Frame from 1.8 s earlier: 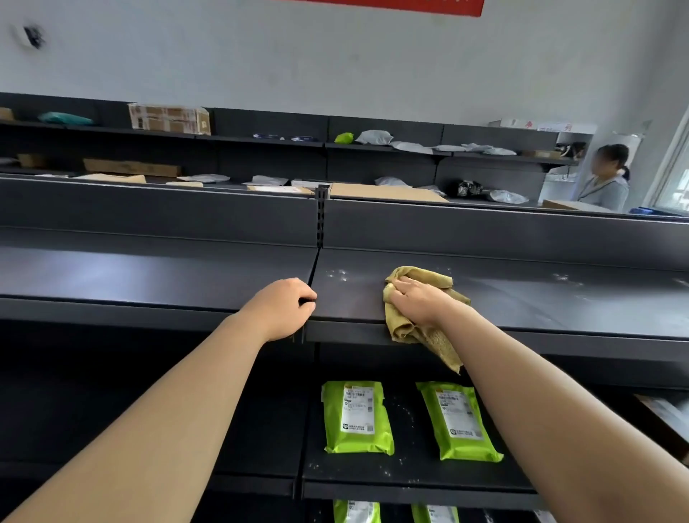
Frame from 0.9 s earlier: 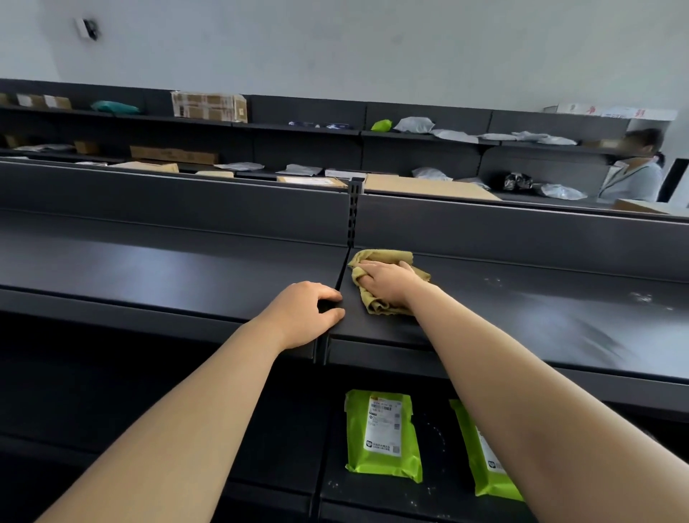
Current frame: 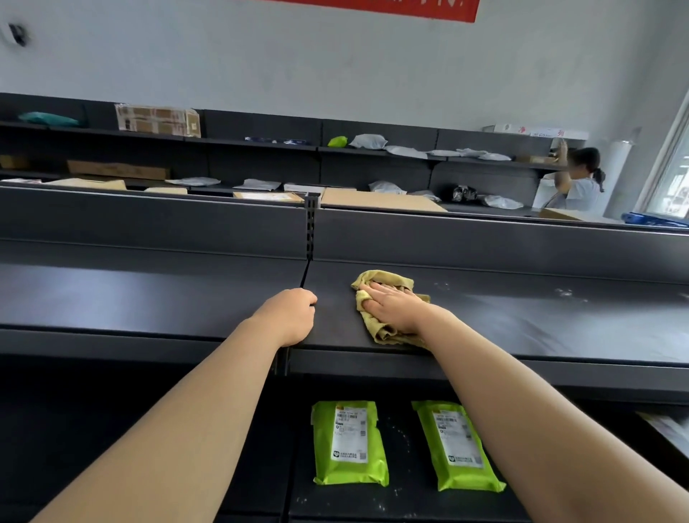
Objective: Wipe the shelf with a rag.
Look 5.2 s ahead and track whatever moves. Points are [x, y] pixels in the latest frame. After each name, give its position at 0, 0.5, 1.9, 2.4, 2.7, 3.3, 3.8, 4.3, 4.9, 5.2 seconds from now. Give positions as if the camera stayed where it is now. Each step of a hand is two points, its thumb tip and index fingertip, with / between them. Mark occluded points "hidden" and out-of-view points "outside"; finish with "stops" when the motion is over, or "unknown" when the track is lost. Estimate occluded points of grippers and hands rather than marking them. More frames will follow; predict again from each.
yellow-green rag: [388, 306] [380, 283] [554, 341] [536, 316] [510, 299] [590, 306] [591, 324] [634, 342] [616, 314] [585, 300]
left hand: [303, 305]/[303, 316] [338, 291]/[338, 294] [435, 312]/[424, 312] [459, 307]/[449, 310] [474, 305]/[474, 303] [473, 304]/[472, 297] [485, 299]/[485, 293] [520, 305]/[519, 306] [573, 308]/[560, 305] [576, 309]/[561, 301]
right hand: [364, 298]/[360, 282] [362, 277]/[360, 264] [523, 319]/[518, 303] [514, 306]/[503, 290] [496, 290]/[485, 279] [564, 293]/[565, 281] [559, 309]/[561, 294] [608, 318]/[593, 308] [601, 305]/[582, 292] [574, 292]/[557, 282]

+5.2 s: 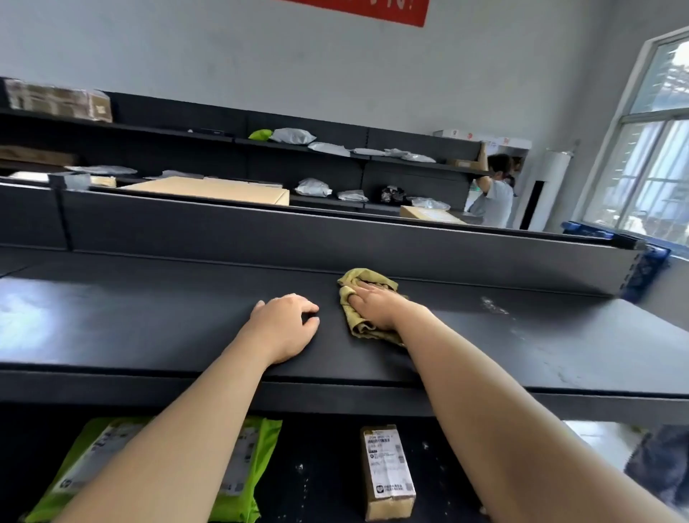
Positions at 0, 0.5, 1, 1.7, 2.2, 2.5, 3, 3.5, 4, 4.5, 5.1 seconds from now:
yellow-green rag: [368, 303] [434, 306] [401, 329] [486, 343] [440, 300] [467, 298] [536, 320] [508, 332] [589, 361] [571, 350] [571, 325]
left hand: [315, 313]/[318, 304] [316, 313]/[319, 305] [316, 310]/[320, 313] [383, 319]/[390, 322] [418, 315]/[414, 308] [416, 314]/[415, 306] [414, 314]/[415, 307] [419, 314]/[417, 324] [430, 321]/[426, 330] [484, 329]/[477, 327] [518, 321]/[511, 328]
right hand: [349, 294]/[349, 282] [412, 296]/[411, 283] [376, 318]/[376, 299] [464, 331]/[450, 316] [434, 294]/[426, 288] [449, 293]/[445, 278] [506, 306]/[511, 295] [473, 322]/[467, 306] [554, 340]/[548, 325] [548, 340]/[533, 324] [554, 323]/[538, 306]

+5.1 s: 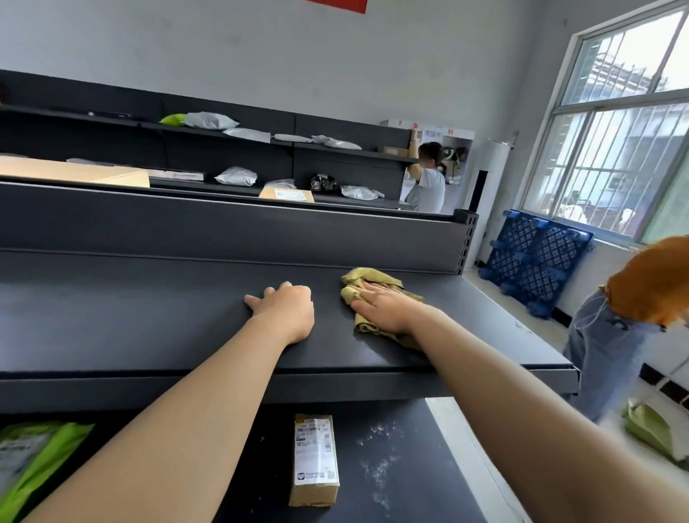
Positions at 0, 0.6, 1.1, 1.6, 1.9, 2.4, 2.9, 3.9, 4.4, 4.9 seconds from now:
yellow-green rag: [377, 303] [413, 281] [458, 293] [481, 320] [504, 346] [473, 357] [393, 373] [278, 355] [170, 364] [82, 393]
left hand: [302, 301]/[301, 309] [333, 296]/[332, 305] [336, 299]/[334, 305] [336, 309]/[338, 324] [336, 320]/[340, 336] [305, 328]/[306, 323] [195, 342]/[199, 344] [60, 363]/[54, 362] outside outside
right hand: [352, 301]/[353, 285] [389, 277]/[395, 266] [431, 284]/[440, 276] [460, 304]/[469, 292] [474, 321]/[483, 306] [432, 334]/[442, 320] [371, 346]/[375, 348] [236, 333]/[258, 311] [116, 340]/[154, 330] [28, 393]/[61, 345]

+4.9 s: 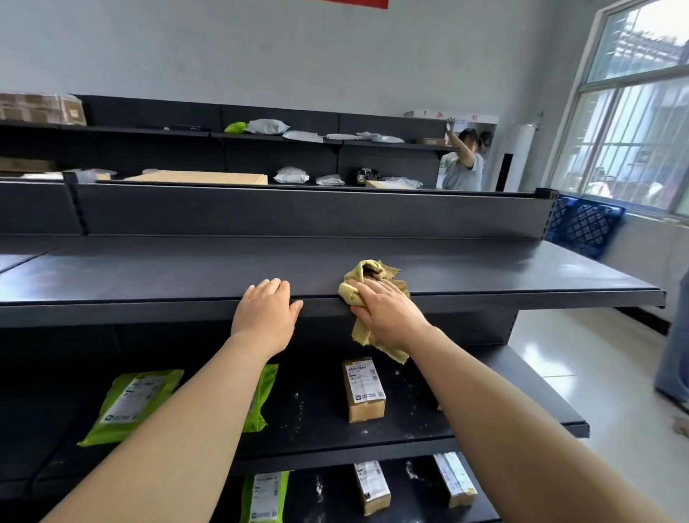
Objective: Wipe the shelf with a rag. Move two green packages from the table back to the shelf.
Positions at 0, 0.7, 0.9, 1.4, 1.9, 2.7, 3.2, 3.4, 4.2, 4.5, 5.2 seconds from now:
yellow-green rag: [374, 304] [443, 331] [494, 366] outside outside outside outside outside outside stops
left hand: [298, 296]/[287, 288] [323, 309]/[324, 304] [415, 327]/[413, 308] outside outside outside outside outside outside outside outside
right hand: [350, 303]/[348, 280] [448, 321]/[426, 306] [502, 343]/[492, 334] outside outside unknown

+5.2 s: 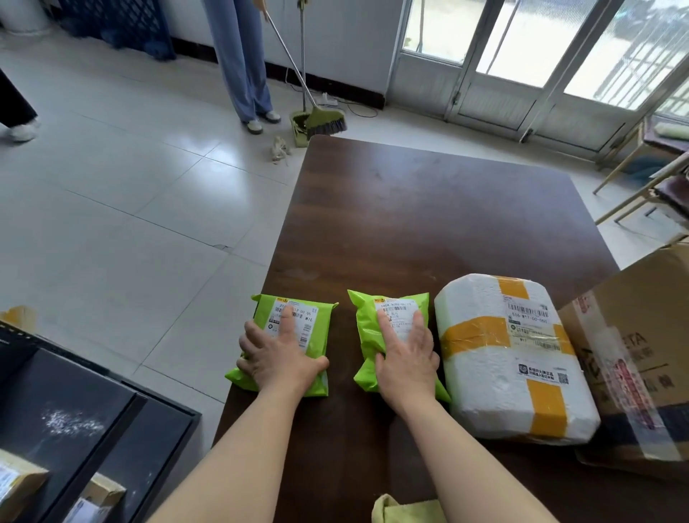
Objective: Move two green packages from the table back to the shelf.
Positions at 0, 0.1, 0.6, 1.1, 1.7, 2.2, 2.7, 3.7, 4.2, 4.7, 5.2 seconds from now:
flat green package: [287, 343] [284, 342] [225, 330] [4, 451] hidden hidden hidden hidden hidden hidden hidden
puffy green package: [396, 342] [392, 341] [371, 313] [229, 365] hidden hidden hidden hidden hidden hidden hidden
left hand: [327, 352]/[283, 303] [324, 349]/[278, 301] [278, 333]/[200, 282] [87, 446]/outside unknown
right hand: [378, 349]/[383, 305] [377, 349]/[380, 303] [355, 323]/[356, 268] [218, 373]/[184, 280] unknown

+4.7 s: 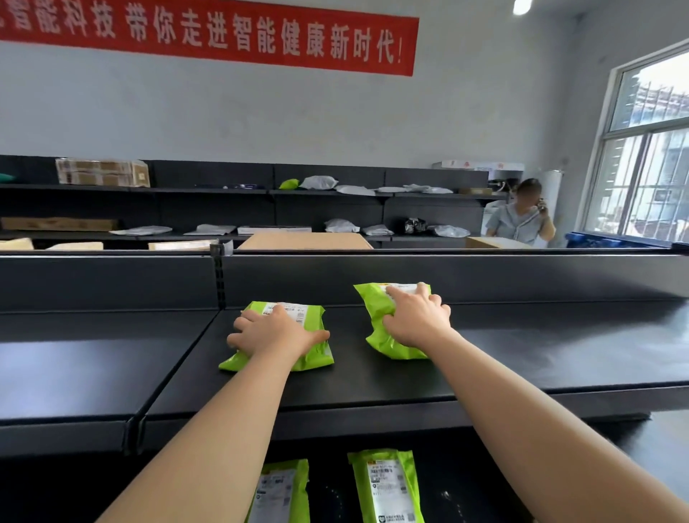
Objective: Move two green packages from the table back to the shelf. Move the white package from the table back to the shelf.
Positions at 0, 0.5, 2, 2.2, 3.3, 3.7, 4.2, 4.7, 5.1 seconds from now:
puffy green package: [396, 319] [412, 323] [419, 323] [428, 326] hidden hidden hidden hidden hidden
left hand: [332, 333]/[277, 315] [328, 336]/[276, 318] [338, 306]/[316, 297] [397, 301]/[384, 292] unknown
right hand: [392, 316]/[387, 287] [412, 319]/[399, 294] [415, 307]/[424, 291] [463, 312]/[466, 302] unknown

